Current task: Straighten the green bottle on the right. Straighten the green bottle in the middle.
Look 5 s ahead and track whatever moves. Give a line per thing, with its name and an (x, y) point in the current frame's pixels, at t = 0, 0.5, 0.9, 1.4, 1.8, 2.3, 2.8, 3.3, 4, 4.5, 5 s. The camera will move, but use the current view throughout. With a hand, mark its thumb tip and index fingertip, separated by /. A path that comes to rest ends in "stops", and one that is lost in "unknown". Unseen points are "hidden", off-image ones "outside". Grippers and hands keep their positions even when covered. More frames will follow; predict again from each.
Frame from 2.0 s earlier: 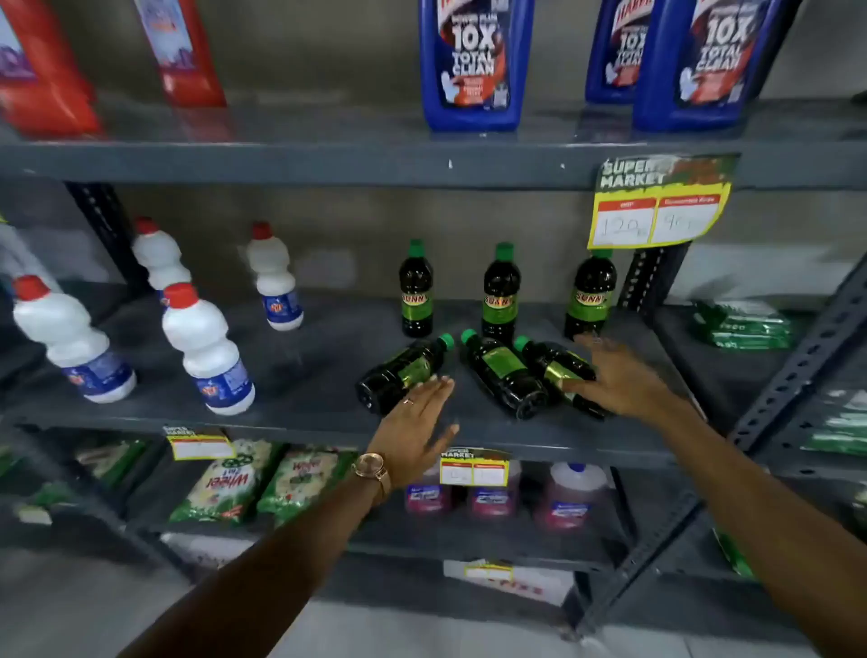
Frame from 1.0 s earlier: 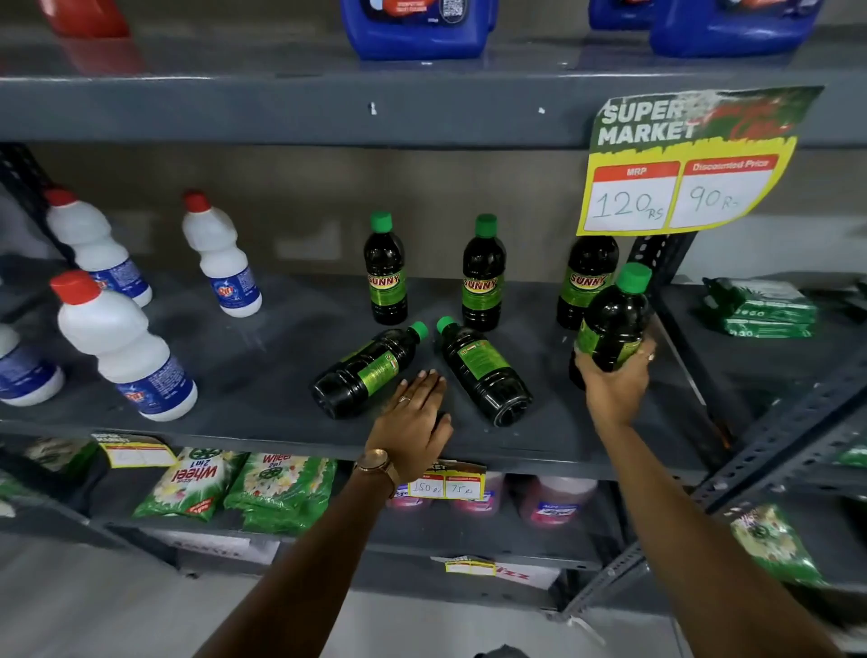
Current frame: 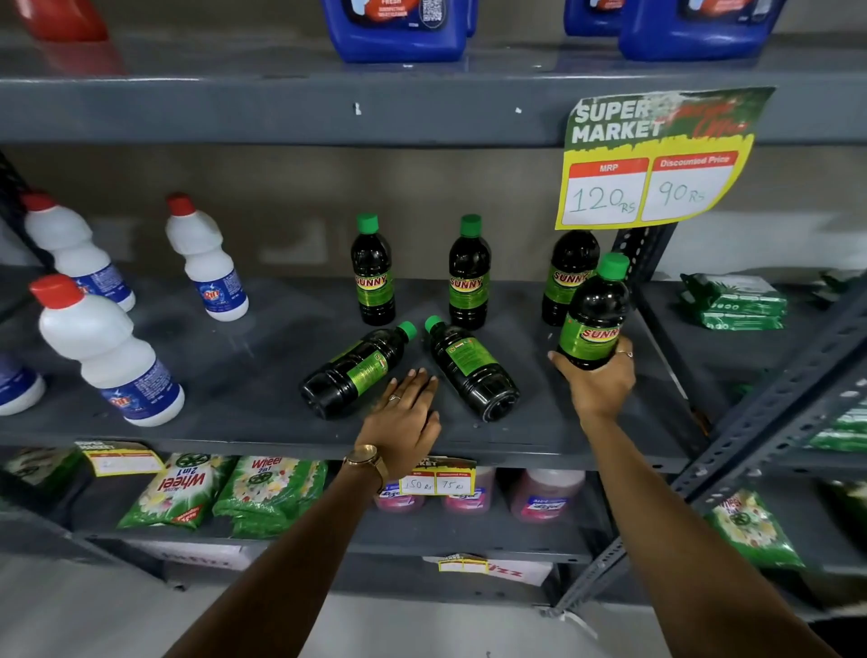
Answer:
dark bottle with green cap and label: (593, 317) (606, 348) (621, 392) stops
dark bottle with green cap and label: (471, 366) (471, 366) (471, 366) (471, 366) (471, 366) (465, 364) (480, 329) (481, 335) (483, 334) (490, 381) (493, 389)
left hand: (434, 409)/(431, 371) (434, 411)/(431, 375) (435, 413)/(431, 376) (436, 412)/(432, 376) (392, 421)/(403, 377) (300, 387)/(295, 351) (302, 381)/(299, 352) stops
right hand: (553, 354)/(600, 340) (561, 391)/(602, 368) (571, 438)/(612, 419) (569, 434)/(618, 414) (482, 481)/(528, 433) (440, 383)/(475, 376) (445, 348)/(493, 325) (444, 367)/(489, 343) (439, 372)/(486, 351) (449, 434)/(480, 404) (452, 446)/(483, 413)

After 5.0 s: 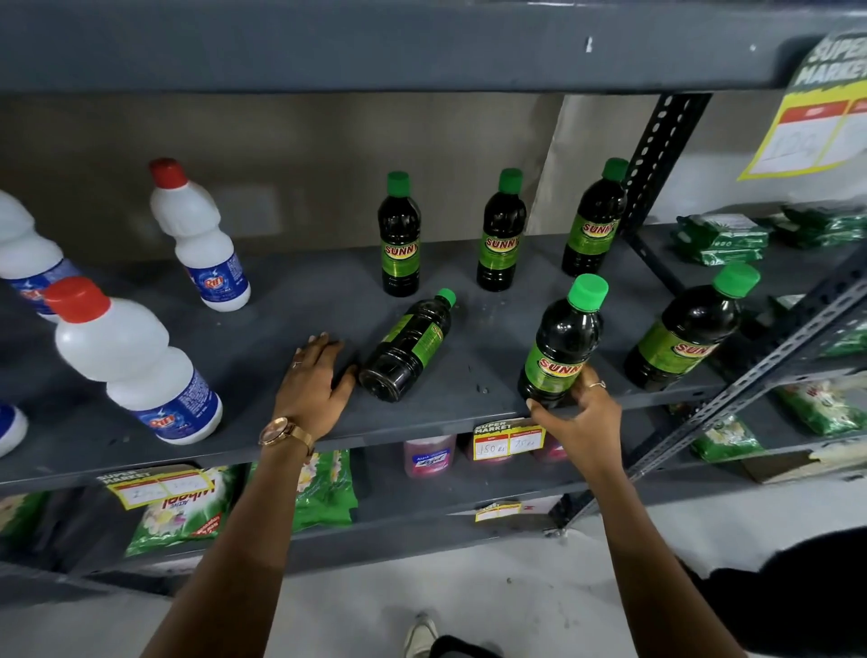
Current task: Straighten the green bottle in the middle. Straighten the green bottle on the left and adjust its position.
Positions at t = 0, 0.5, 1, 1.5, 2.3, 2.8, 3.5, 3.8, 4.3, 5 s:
dark bottle with green cap and label: (408, 346) (408, 346) (408, 346) (408, 346) (426, 300) (418, 300) (415, 302) (420, 338) (421, 358) (418, 359)
left hand: (350, 370)/(339, 341) (351, 370)/(340, 340) (350, 369)/(339, 339) (338, 368)/(322, 333) (338, 367)/(322, 332) (338, 367)/(323, 333) (339, 369)/(323, 334) (339, 369)/(322, 335) (338, 369)/(322, 335) (528, 482)/(507, 423)
right hand: (528, 406)/(551, 371) (531, 422)/(578, 387) (533, 403)/(563, 368) (396, 329)/(424, 370) (405, 343)/(433, 299) (393, 352)/(425, 307) (391, 363)/(418, 316) (402, 405)/(423, 357) (414, 432)/(427, 380) (528, 413)/(558, 351)

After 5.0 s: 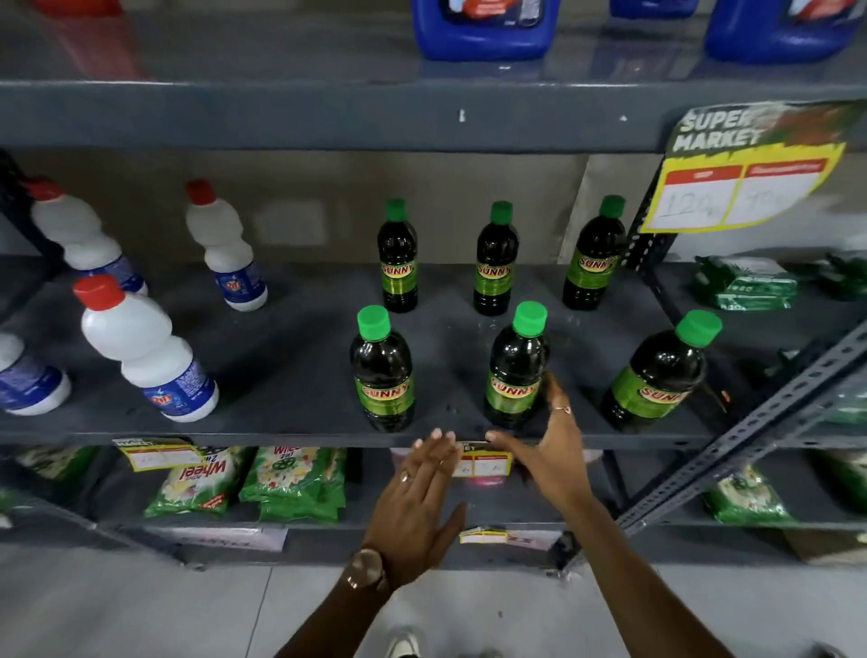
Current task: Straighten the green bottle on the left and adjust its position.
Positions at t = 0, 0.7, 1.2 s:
dark bottle with green cap and label: (516, 368) (506, 370) (497, 368)
left hand: (471, 503)/(460, 443) (516, 453)/(472, 393) (515, 448)/(469, 393)
right hand: (484, 436)/(526, 380) (492, 437)/(513, 380) (613, 429)/(646, 396)

